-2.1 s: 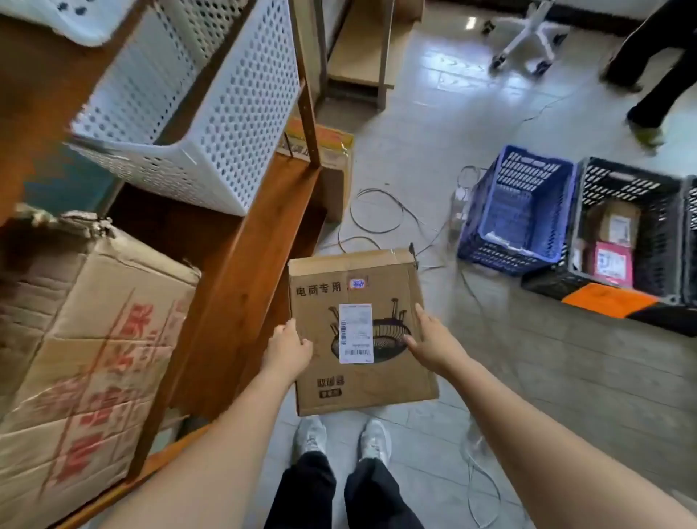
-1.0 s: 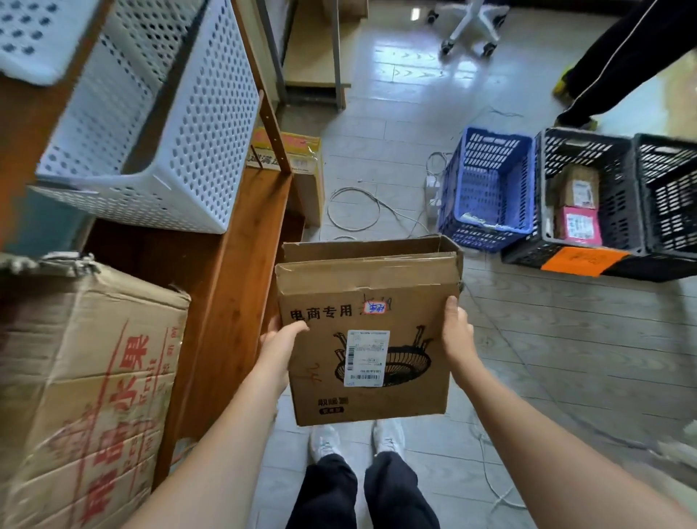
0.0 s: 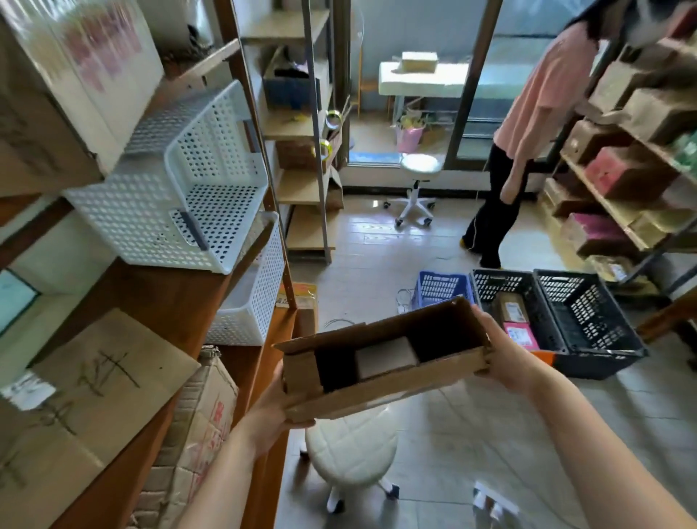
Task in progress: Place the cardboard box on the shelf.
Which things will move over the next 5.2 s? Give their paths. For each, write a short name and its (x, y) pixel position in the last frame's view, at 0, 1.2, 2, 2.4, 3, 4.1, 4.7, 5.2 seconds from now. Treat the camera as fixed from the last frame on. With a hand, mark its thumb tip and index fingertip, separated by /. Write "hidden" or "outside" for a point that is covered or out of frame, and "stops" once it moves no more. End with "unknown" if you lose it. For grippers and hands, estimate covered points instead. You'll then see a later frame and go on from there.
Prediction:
flat brown cardboard box with grill drawing: (383, 362) (407, 267) (388, 190) (387, 165) (381, 131) (367, 59) outside outside
left hand: (316, 386)/(307, 353) (390, 256)/(376, 261) (344, 164)/(346, 169) (349, 137)/(350, 144) (355, 106)/(355, 112) (349, 36)/(352, 37) outside outside
right hand: (468, 313)/(453, 331) (474, 221)/(483, 229) (428, 158)/(427, 165) (423, 133)/(422, 142) (411, 94)/(413, 102) (396, 11)/(400, 17) outside outside

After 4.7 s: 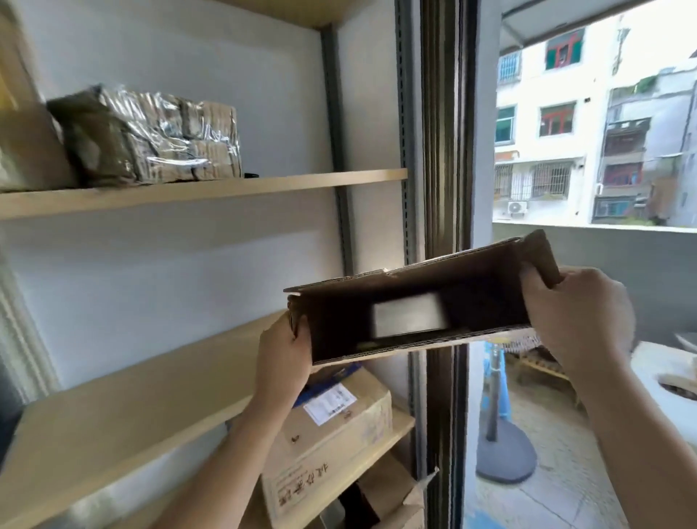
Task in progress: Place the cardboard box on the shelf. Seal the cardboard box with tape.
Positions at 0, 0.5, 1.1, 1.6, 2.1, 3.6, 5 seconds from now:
flat brown cardboard box with grill drawing: (419, 302) (335, 297) (233, 352) (231, 344) (239, 334) (256, 341) (238, 337)
yellow-green tape roll: outside outside outside outside outside outside (268, 397)
left hand: (300, 313)/(309, 333) (191, 323)/(207, 340) (137, 404)/(88, 376) (184, 390)/(187, 365) (181, 385)/(196, 359) outside (241, 340)/(233, 344)
right hand: (531, 262)/(539, 309) (429, 249)/(445, 299) (313, 347)/(311, 336) (257, 365)/(234, 328) (269, 358)/(247, 326) (260, 518)/(257, 525) (264, 353)/(257, 354)

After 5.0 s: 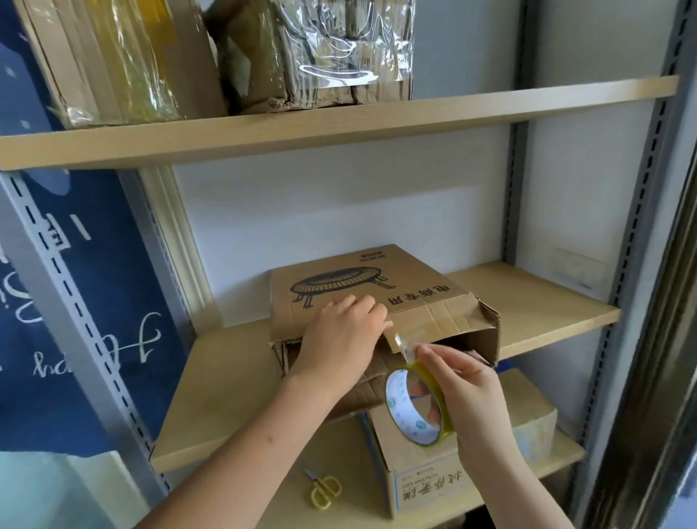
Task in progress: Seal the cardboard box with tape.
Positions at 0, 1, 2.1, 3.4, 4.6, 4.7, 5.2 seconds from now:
flat brown cardboard box with grill drawing: (376, 309) (374, 307) (374, 303) (376, 309) (373, 322) stops
yellow-green tape roll: (417, 404) (432, 351) (385, 360) (386, 360) (379, 348) (381, 350) (375, 349)
left hand: (387, 321)/(376, 324) (391, 324)/(381, 318) (387, 312)/(386, 317) (393, 321)/(397, 311) (368, 280)/(371, 293) (367, 279)/(364, 297) (385, 299)/(377, 275)
right hand: (419, 347)/(411, 348) (439, 320)/(424, 311) (388, 327)/(382, 314) (394, 339)/(422, 284) (370, 325)/(374, 351) (374, 322)/(377, 349) (381, 320)/(377, 341)

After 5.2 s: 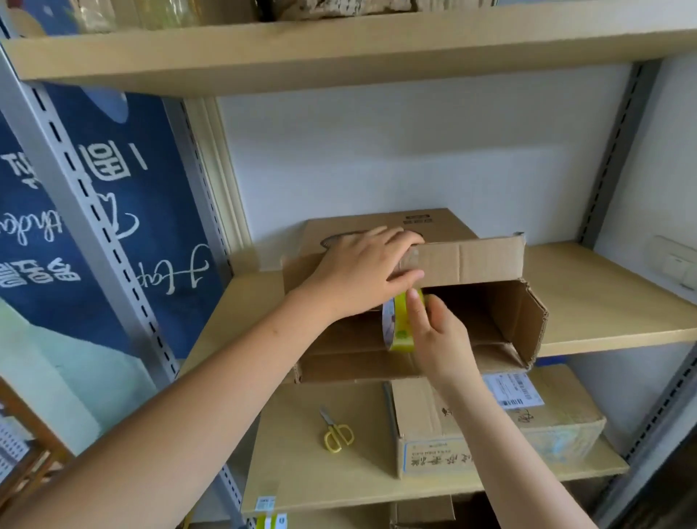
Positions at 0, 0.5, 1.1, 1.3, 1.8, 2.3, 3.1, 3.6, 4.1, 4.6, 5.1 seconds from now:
yellow-green tape roll: (401, 321) (409, 322) (409, 322) (409, 322) (409, 322) (411, 333) (420, 347) (412, 347) (427, 364) (429, 373) (426, 380)
yellow-handled scissors: (335, 433) (335, 433) (330, 432) (331, 442) (479, 450) (387, 271) (405, 249) (480, 326) (475, 326) (457, 326) (460, 336)
left hand: (420, 269)/(416, 240) (309, 398)/(325, 404) (294, 467)/(311, 456) (304, 461)/(321, 453) (387, 331)/(383, 321) (415, 301)/(423, 307) (419, 301)/(427, 304) (414, 302)/(420, 307) (424, 319)/(426, 319) (429, 324)/(428, 332) (429, 331)/(425, 336)
right hand: (411, 291)/(403, 313) (358, 428)/(354, 430) (339, 444)/(342, 450) (337, 451)/(342, 451) (469, 473)/(484, 462) (414, 295)/(409, 258) (420, 264)/(413, 239) (496, 379)/(488, 347) (472, 346)/(502, 361) (450, 336)/(467, 353) (457, 340)/(473, 362)

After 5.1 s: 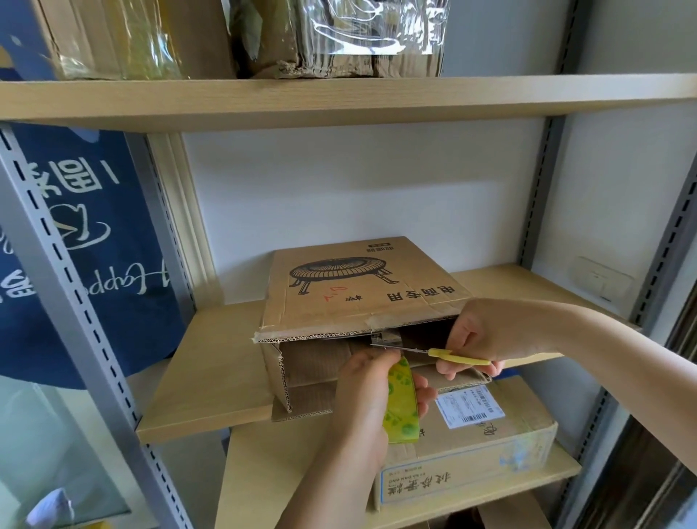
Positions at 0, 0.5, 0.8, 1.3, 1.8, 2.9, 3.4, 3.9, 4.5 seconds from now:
yellow-green tape roll: (401, 400) (399, 415) (408, 426) (413, 414) (385, 414) (381, 407) (398, 397) (405, 398) (396, 397)
yellow-handled scissors: (432, 353) (435, 369) (470, 369) (523, 303) (510, 318) stops
left hand: (401, 351)/(398, 357) (404, 367)/(399, 370) (416, 376)/(414, 380) (426, 366)/(427, 373) (397, 364)/(398, 371) (389, 376)/(399, 361) (412, 380)/(414, 358) (418, 378)/(422, 349) (413, 368)/(402, 343)
right hand: (428, 358)/(443, 377) (448, 372)/(442, 395) (475, 390)/(467, 404) (514, 325)/(535, 324) (522, 262)/(511, 262) (398, 308)/(382, 306) (408, 367)/(404, 360) (392, 347)/(383, 337) (428, 367)/(414, 350)

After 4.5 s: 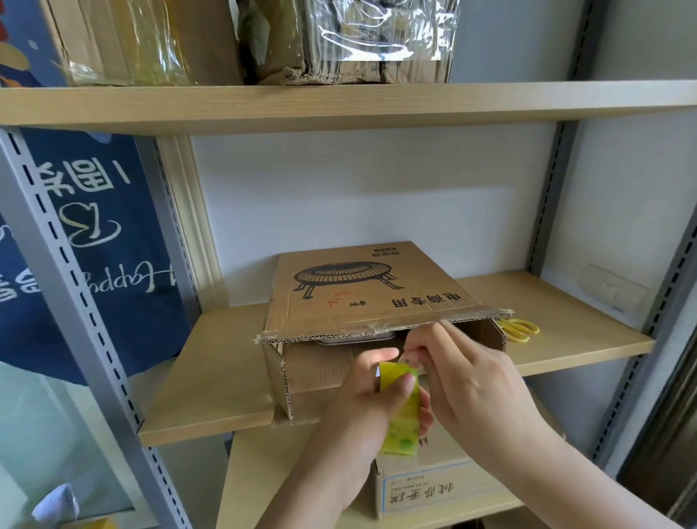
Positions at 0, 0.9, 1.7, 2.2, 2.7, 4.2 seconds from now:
yellow-green tape roll: (399, 408) (417, 407) (414, 383) (409, 396) (405, 405) (398, 383)
left hand: (416, 379)/(406, 352) (391, 345)/(397, 352) (418, 347)/(424, 367) unknown
right hand: (432, 379)/(417, 362) (395, 310)/(389, 318) (383, 299)/(377, 305) (371, 293)/(366, 296) (366, 311)/(352, 299) (387, 344)/(371, 319)

